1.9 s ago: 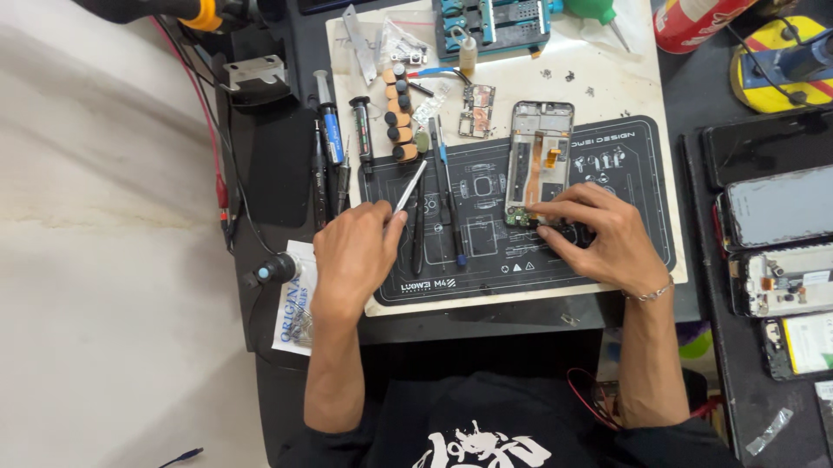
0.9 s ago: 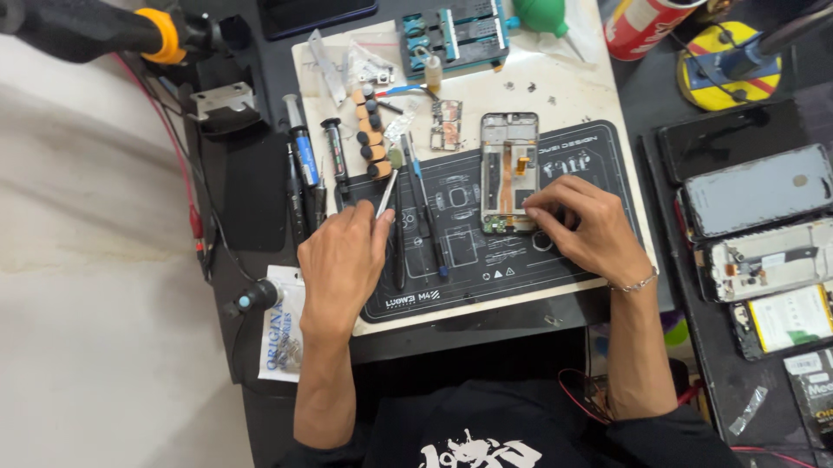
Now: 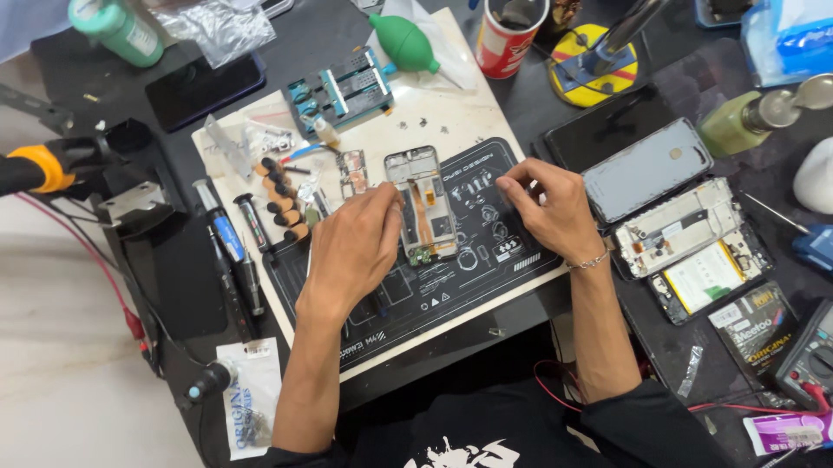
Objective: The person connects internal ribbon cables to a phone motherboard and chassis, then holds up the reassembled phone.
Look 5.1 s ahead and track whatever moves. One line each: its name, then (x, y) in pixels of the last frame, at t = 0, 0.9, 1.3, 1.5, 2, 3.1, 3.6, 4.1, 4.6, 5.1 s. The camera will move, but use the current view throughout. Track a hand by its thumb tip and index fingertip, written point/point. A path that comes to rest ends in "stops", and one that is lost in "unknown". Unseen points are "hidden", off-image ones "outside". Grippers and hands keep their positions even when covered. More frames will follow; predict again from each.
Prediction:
thin wooden stick: hidden hidden (527, 11) (529, 8) outside (331, 219) (366, 207) (380, 215) (389, 210) (387, 200)
left hand: (393, 207)/(391, 206) (493, 59)/(494, 25) (518, 26)/(519, 4) (521, 17)/outside outside (388, 206)/(397, 203) (396, 219)/(398, 230) (404, 225)/(403, 234) (410, 215)/(402, 226) (404, 206)/(396, 225)
right hand: (502, 181)/(508, 183) (541, 107)/(547, 78) (547, 97)/(554, 70) (546, 100)/(550, 76) (531, 105)/(530, 90) (440, 245)/(444, 222) (437, 245)/(445, 221) (435, 244)/(445, 222) (448, 266)/(440, 222) (447, 266)/(439, 222)

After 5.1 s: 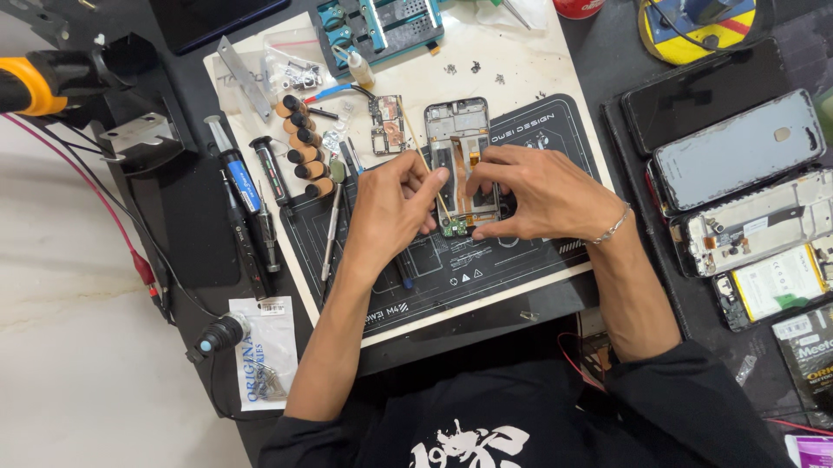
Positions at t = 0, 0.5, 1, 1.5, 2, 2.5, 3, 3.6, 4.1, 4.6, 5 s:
thin wooden stick: (424, 162) (421, 170) (416, 171) (423, 171) (427, 171) (431, 162) (466, 97) outside outside outside outside
small green circuit board: (456, 226) (456, 226) (456, 226) (463, 224) (471, 221) (480, 224) (490, 222) stops
left hand: (442, 172)/(431, 192) (439, 175)/(432, 191) (435, 173)/(433, 189) (438, 175)/(435, 192) (439, 173)/(436, 189) (444, 171)/(446, 174) (474, 101)/(475, 98) outside outside outside outside
right hand: (480, 242)/(478, 193) (480, 241)/(479, 194) (480, 242)/(479, 195) (483, 241)/(480, 193) (485, 238)/(478, 204) (483, 221)/(480, 201) (555, 121)/(559, 102) (632, 67)/(639, 49) (625, 56)/(633, 34) stops

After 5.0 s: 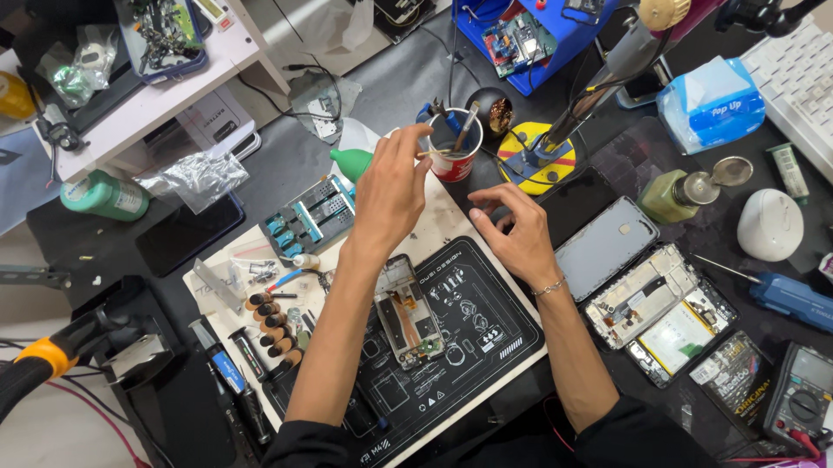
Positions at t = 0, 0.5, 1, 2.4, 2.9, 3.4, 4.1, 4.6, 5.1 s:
small green circuit board: (431, 347) (431, 347) (431, 347) (417, 347) (411, 340) (408, 340) (409, 334) stops
left hand: (428, 161)/(427, 131) (391, 212)/(380, 215) (359, 288)/(357, 288) (392, 347)/(392, 340) (399, 352)/(395, 347) stops
right hand: (474, 212)/(474, 199) (460, 226)/(466, 227) (437, 257)/(428, 248) (423, 357)/(420, 344) (419, 343)/(410, 330) (416, 352)/(402, 336) (416, 343)/(407, 324) stops

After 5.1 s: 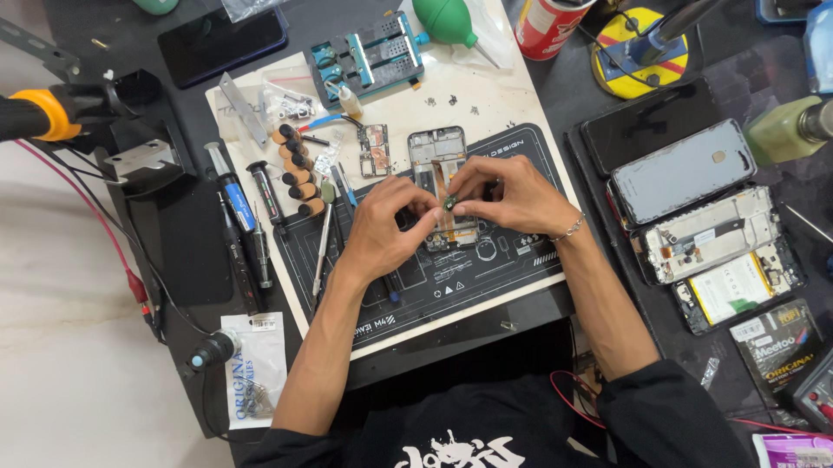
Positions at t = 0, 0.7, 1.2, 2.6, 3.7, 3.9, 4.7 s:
small green circuit board: (450, 203) (445, 203) (456, 195) (749, 298) (728, 298) stops
left hand: (438, 213)/(432, 210) (438, 216)/(436, 198) (445, 210)/(443, 193) (732, 295)/(752, 287) (713, 297)/(728, 289) stops
right hand: (458, 214)/(454, 190) (456, 214)/(454, 190) (462, 206)/(464, 182) (740, 312)/(759, 301) (714, 312)/(744, 302) (715, 312)/(741, 302) (722, 313)/(741, 302)

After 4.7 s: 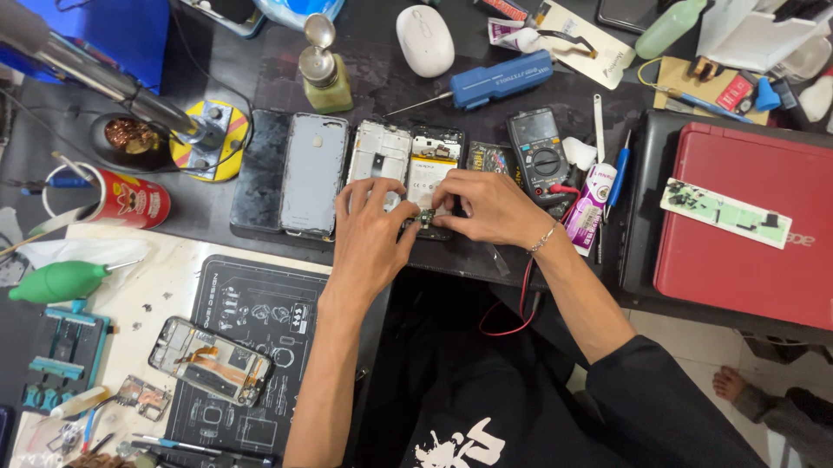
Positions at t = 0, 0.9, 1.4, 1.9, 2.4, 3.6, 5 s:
left hand: (416, 226)/(414, 213) (414, 226)/(415, 210) (357, 220)/(356, 221) (229, 314)/(229, 310) (189, 429)/(185, 419) (189, 415)/(176, 414) (225, 425)/(220, 423)
right hand: (437, 226)/(438, 207) (440, 222)/(439, 205) (417, 200)/(422, 195) (317, 246)/(330, 252) (214, 356)/(213, 347) (213, 365)/(185, 364) (247, 396)/(234, 395)

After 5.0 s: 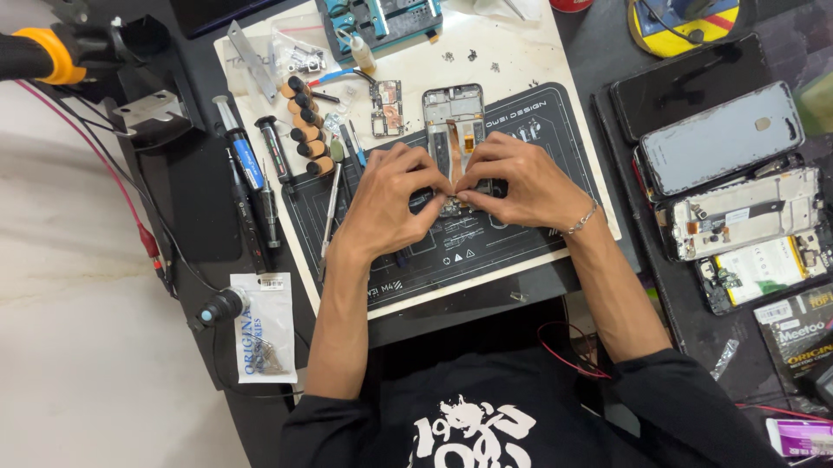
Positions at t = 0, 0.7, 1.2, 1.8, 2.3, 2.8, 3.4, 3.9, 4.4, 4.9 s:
left hand: (443, 201)/(444, 195) (443, 200)/(441, 192) (436, 197)/(442, 189) (435, 202)/(435, 193) (452, 208)/(449, 193) (446, 189)/(445, 177) (440, 178)/(438, 162) stops
right hand: (467, 201)/(462, 188) (467, 202)/(464, 189) (471, 202)/(467, 190) (472, 202)/(466, 191) (492, 179)/(483, 168) (480, 162)/(471, 126) (479, 160)/(479, 136) (480, 159)/(474, 128) (481, 153)/(480, 140) (483, 151)/(481, 140)

